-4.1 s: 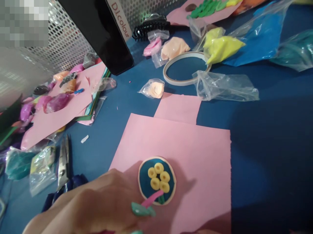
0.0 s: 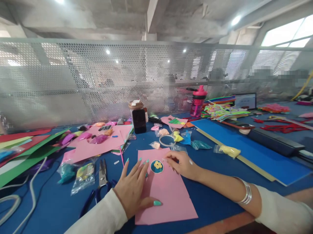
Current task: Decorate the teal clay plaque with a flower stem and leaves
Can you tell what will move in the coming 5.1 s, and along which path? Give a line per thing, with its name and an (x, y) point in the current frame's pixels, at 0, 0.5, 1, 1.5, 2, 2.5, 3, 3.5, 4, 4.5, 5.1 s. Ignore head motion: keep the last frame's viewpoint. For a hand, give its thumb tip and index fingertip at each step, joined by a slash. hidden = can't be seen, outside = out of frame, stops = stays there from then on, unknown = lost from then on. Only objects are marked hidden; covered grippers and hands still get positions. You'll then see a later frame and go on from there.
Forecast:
right hand: (166, 159)/(166, 163) (164, 164)/(169, 170) (163, 164)/(162, 168) (167, 164)/(167, 169) (166, 164)/(160, 164) (165, 163)/(166, 168) (165, 165)/(161, 165) (165, 166)/(162, 167) (165, 167)/(159, 169) (169, 170)/(160, 170) (174, 172)/(161, 172)

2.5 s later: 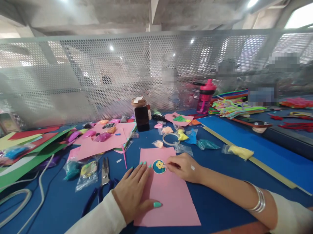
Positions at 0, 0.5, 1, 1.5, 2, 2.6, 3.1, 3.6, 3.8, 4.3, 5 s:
pink sculpting tool: (125, 157) (125, 157) (125, 157) (125, 157) (125, 157) (125, 157) (125, 157) (125, 157) (125, 157) (127, 152) (174, 155)
left hand: (157, 205)/(151, 169) (157, 205)/(152, 169) (159, 205)/(151, 168) (158, 205)/(152, 169) (157, 205)/(153, 170) (156, 204)/(154, 169) (155, 205)/(154, 170) (157, 204)/(155, 169) (144, 172)/(141, 163) (128, 159)/(126, 166) (162, 198)/(159, 202)
right hand: (167, 164)/(169, 169) (167, 166)/(163, 166) (167, 167)/(163, 167) (167, 168)/(161, 169) (171, 171)/(162, 171) (176, 173)/(163, 173) (176, 176)/(164, 175) (175, 174)/(165, 174) (175, 174)/(164, 172) (172, 168)/(165, 165) (165, 155)/(167, 169)

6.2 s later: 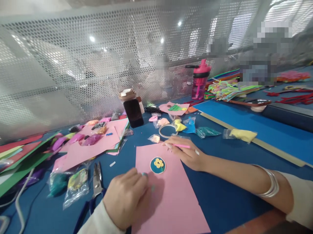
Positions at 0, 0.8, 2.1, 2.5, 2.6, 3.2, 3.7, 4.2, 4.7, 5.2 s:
large pink paper sheet: (165, 186) (158, 175) stops
small bag of bright yellow clay: (179, 125) (179, 125) (179, 125) (179, 125) (179, 125) (179, 124) (179, 123) (157, 152) (153, 173) (160, 187)
small bag of pink clay: (154, 118) (154, 118) (153, 113) (173, 112) hidden hidden hidden (175, 119) stops
left hand: (151, 186)/(147, 187) (144, 192)/(134, 156) (137, 172)/(138, 162) (133, 170)/(135, 162) (133, 171)/(136, 162) (134, 170)/(136, 163) (134, 169)/(137, 164) (133, 167)/(138, 162) (138, 173)/(140, 170) (143, 177)/(148, 171)
right hand: (170, 146)/(164, 149) (167, 159)/(164, 143) (154, 114)/(156, 111) (170, 112)/(168, 109) (180, 113)/(178, 113) (180, 130)/(177, 121) (176, 126)/(180, 126) (168, 146)/(158, 146) (163, 164)/(158, 170) (170, 176)/(163, 183)

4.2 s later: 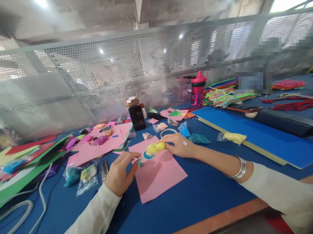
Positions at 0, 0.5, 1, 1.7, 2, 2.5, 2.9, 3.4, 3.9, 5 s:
small bag of bright yellow clay: (156, 148) (151, 159) (155, 168) (161, 165) (170, 136) (170, 131) stops
small teal clay lump: (141, 164) (141, 164) (141, 164) (141, 164) (141, 164) (141, 164) (143, 163) (154, 165) (160, 146) (161, 144)
tiny piece of yellow clay: hidden hidden hidden (137, 160) (134, 154) hidden hidden hidden hidden hidden
left hand: (136, 160)/(141, 157) (140, 164)/(142, 161) (145, 167)/(148, 163) (133, 161)/(138, 160) (132, 156)/(135, 153) (136, 161)/(138, 159) (142, 164)/(142, 165) (147, 169)/(146, 172) (138, 159)/(140, 161) (154, 181)/(157, 176)
right hand: (166, 145)/(157, 145) (161, 159)/(157, 164) (166, 169)/(160, 173) (155, 160)/(155, 161) (167, 140)/(164, 133) (161, 157)/(157, 155) (155, 165)/(151, 160) (154, 158)/(155, 165) (162, 147)/(156, 141) (155, 185)/(156, 186)

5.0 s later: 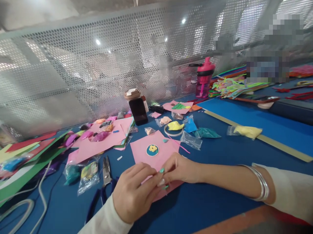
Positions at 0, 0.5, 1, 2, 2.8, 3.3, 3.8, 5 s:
tiny piece of yellow clay: hidden hidden (154, 180) (159, 169) (148, 163) (148, 170) hidden (149, 175)
left hand: (159, 181)/(164, 177) (150, 170)/(151, 176) (158, 177)/(145, 181) (155, 178)/(162, 160) (145, 163)/(149, 164) (156, 172)/(144, 179) (153, 170)/(153, 172) (150, 174)/(152, 176)
right hand: (161, 187)/(162, 187) (159, 157)/(153, 175) (160, 195)/(165, 195) (157, 166)/(163, 178) (157, 157)/(153, 179) (161, 183)/(146, 171) (164, 163)/(161, 170) (164, 166)/(164, 173)

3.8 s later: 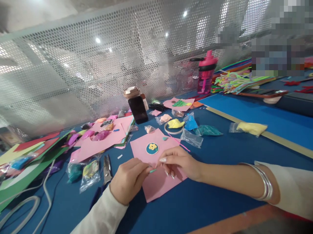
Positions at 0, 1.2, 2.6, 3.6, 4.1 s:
tiny piece of yellow clay: hidden (148, 174) (155, 170) (150, 173) (146, 165)
left hand: (151, 169)/(152, 170) (148, 173)/(151, 175) (154, 171)/(159, 165) (157, 173)/(144, 181) (151, 168)/(148, 169)
right hand: (162, 162)/(159, 169) (162, 165)/(162, 171) (153, 170)/(162, 179) (155, 171)/(161, 183) (158, 157)/(155, 166)

